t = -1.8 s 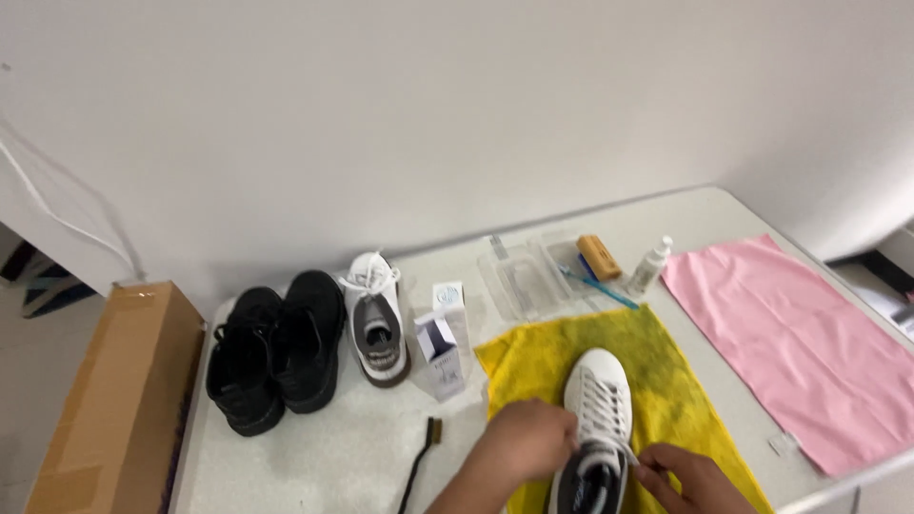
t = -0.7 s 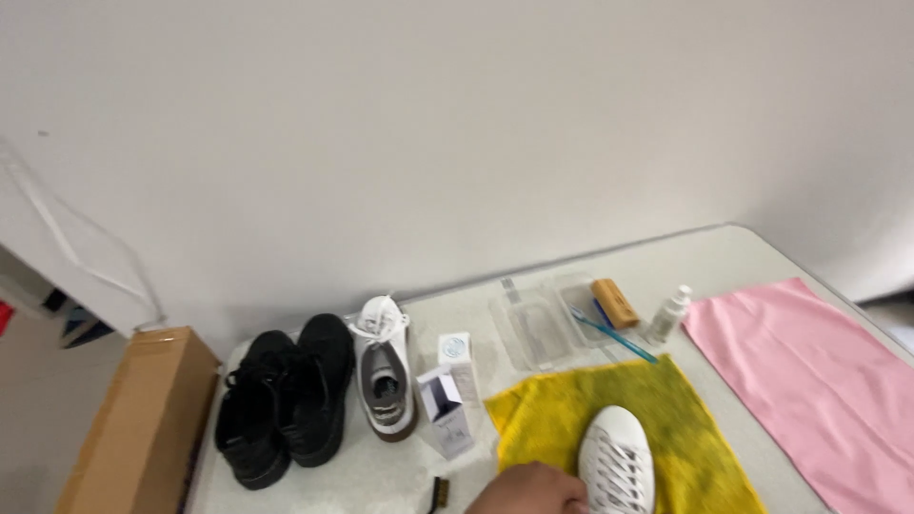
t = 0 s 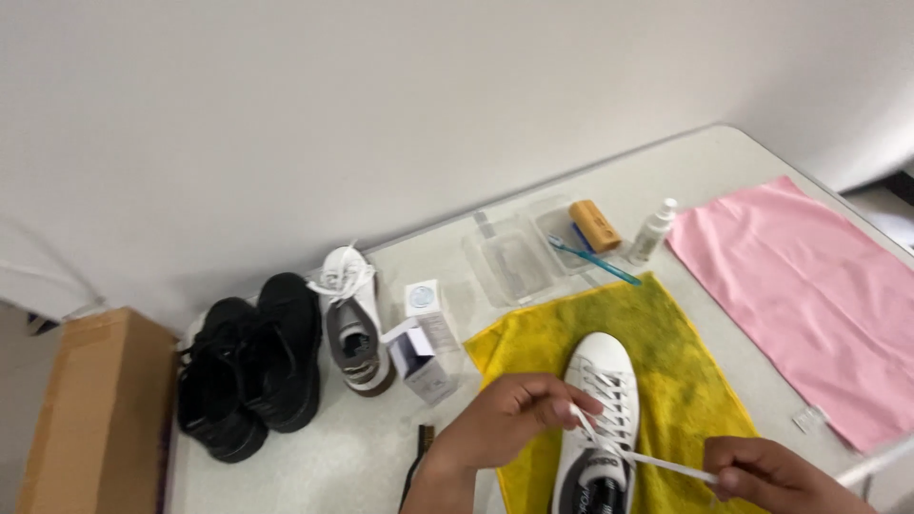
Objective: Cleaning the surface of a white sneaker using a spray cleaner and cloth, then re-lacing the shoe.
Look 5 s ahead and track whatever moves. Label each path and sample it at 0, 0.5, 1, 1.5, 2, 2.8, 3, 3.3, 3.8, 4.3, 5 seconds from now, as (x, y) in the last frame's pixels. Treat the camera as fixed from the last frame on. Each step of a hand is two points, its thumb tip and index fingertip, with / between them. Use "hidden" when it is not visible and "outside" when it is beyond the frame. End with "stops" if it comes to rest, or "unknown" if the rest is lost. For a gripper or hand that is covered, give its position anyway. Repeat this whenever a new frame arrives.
white sneaker with brown sole: (598, 431) (660, 399) (638, 423) (632, 419) (628, 409) (601, 423) (594, 421) (594, 417) (606, 416) (602, 420) (639, 508)
pink cloth: (804, 300) (804, 300) (804, 300) (804, 300) (804, 300) (804, 300) (804, 300) (804, 300) (804, 300) (804, 300) (788, 353)
left hand: (570, 401)/(577, 417) (560, 367)/(573, 386) (600, 389)/(609, 388) (601, 411)/(609, 415) (615, 412)/(622, 406) (635, 437)/(630, 415) (622, 413)/(620, 403) (626, 421)/(628, 408) (627, 427)/(636, 423) (554, 447)/(560, 451) (645, 497)/(684, 474)
right hand: (716, 467)/(731, 490) (732, 448)/(735, 466) (641, 476)/(643, 483) (709, 447)/(709, 471) (637, 438)/(630, 428) (624, 429)/(637, 420) (618, 442)/(633, 434) (613, 440)/(625, 433) (630, 430)/(628, 412) (654, 411)/(660, 417) (792, 452)/(783, 445)

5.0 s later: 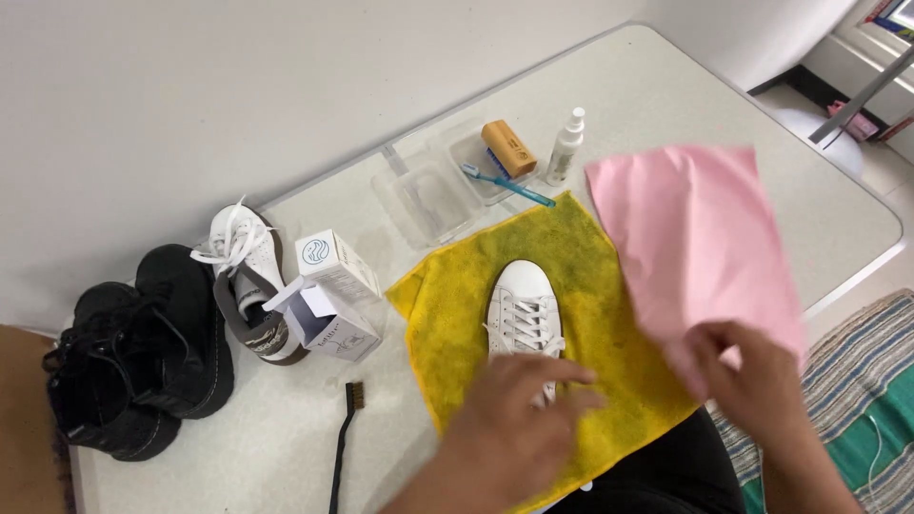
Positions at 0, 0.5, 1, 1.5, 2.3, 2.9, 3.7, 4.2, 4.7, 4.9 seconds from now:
pink cloth: (695, 257) (661, 440) (666, 182) (596, 303) (567, 352) (575, 362) (596, 308) (545, 345) (542, 333) (531, 326)
left hand: (563, 423)/(595, 396) (642, 452)/(632, 437) (264, 217)/(335, 180) unknown
right hand: (700, 348)/(693, 343) (668, 399)/(657, 399) unknown

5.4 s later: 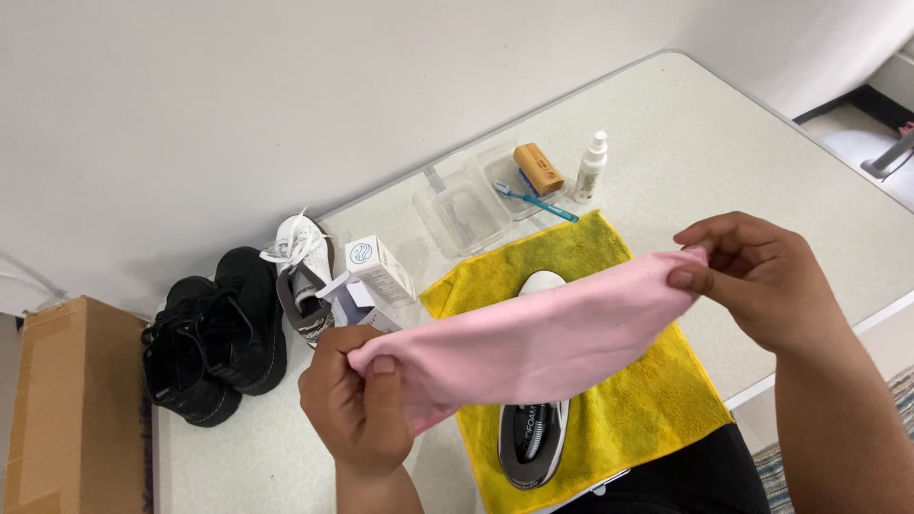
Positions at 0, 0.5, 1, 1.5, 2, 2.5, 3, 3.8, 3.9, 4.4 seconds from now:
pink cloth: (531, 343) (533, 321) (542, 311) (566, 277) (550, 258) (555, 277) (558, 275) (570, 270) (566, 266) (602, 293)
left hand: (379, 359)/(385, 353) (389, 332)/(379, 336) (391, 316)/(394, 319) (375, 259)/(386, 248) (384, 231)/(382, 231) (401, 264)/(403, 242) (402, 271)/(397, 256) (392, 265)/(405, 246) (386, 253)/(402, 246) (465, 259)/(474, 252)
right hand: (675, 277)/(679, 248) (683, 319)/(656, 260) (721, 285)/(710, 232) (724, 229)/(725, 197) (704, 246)/(708, 194) (701, 245)/(693, 212) (721, 207)/(722, 199) (732, 231)/(754, 198) (724, 234)/(741, 208) (737, 203)/(744, 214)

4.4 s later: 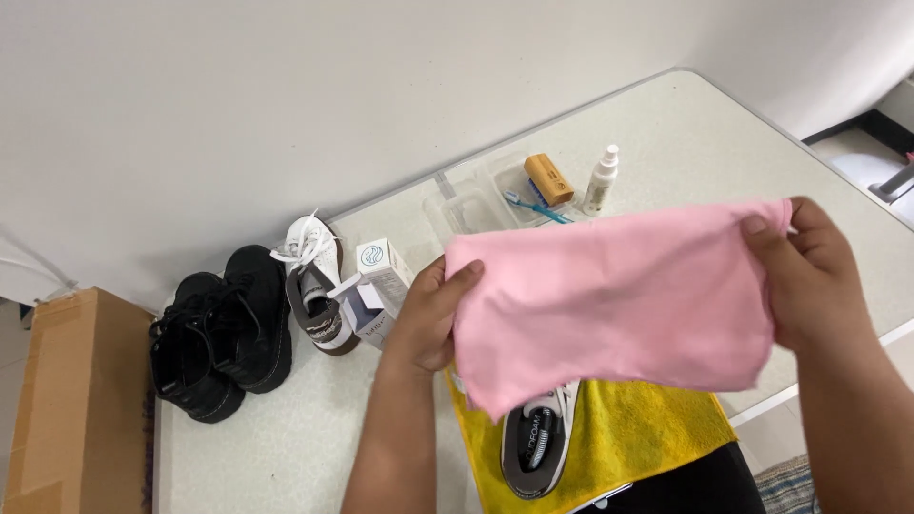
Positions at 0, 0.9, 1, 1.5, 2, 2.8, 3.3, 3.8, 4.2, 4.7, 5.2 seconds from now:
white sneaker with brown sole: (537, 425) (537, 425) (537, 425) (537, 425) (537, 425) (543, 368) (542, 368) (542, 369) (543, 369) (544, 371) (556, 386)
pink cloth: (614, 303) (645, 395) (653, 382) (665, 414) (756, 382) (705, 393) (702, 398) (698, 401) (699, 402) (701, 402) (768, 344)
left hand: (480, 264)/(488, 258) (595, 375)/(595, 331) (636, 421)/(609, 340) (629, 426)/(620, 371) (553, 425)/(549, 399) (561, 443)/(540, 402) (548, 426)/(534, 423) (532, 419)/(527, 400) (556, 427)/(534, 424) (565, 439)/(515, 375) (513, 411)/(514, 355)
right hand: (751, 220)/(757, 231) (700, 318)/(671, 313) (726, 306)/(696, 315) (699, 380)/(648, 380) (777, 339)/(773, 378) (721, 363)/(724, 396) (720, 369)/(713, 391) (716, 371)/(716, 400) (717, 372)/(709, 395) (723, 369)/(712, 387) (860, 351)/(809, 303)

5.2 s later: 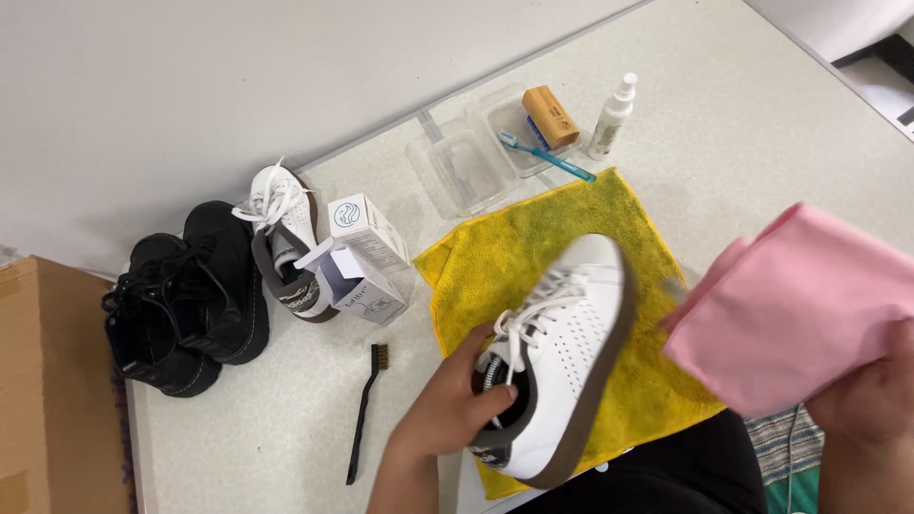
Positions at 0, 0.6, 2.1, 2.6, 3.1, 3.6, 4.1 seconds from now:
white sneaker with brown sole: (560, 360) (564, 389) (604, 362) (659, 315) (566, 382) (579, 367) (672, 313)
pink cloth: (793, 307) (659, 315) (895, 274) (557, 375) (738, 300) (641, 296) (556, 367)
left hand: (513, 390)/(512, 325) (534, 363)/(554, 333) (537, 351)/(554, 328) (520, 356)/(540, 347) (532, 349)/(551, 325) (530, 341)/(549, 321) (530, 340)/(544, 320)
right hand: (906, 319)/(842, 261) (622, 385)/(620, 343) outside/(913, 275) (565, 454)/(522, 405) (777, 332)/(727, 307) (649, 336)/(631, 299) (544, 449)/(515, 396)

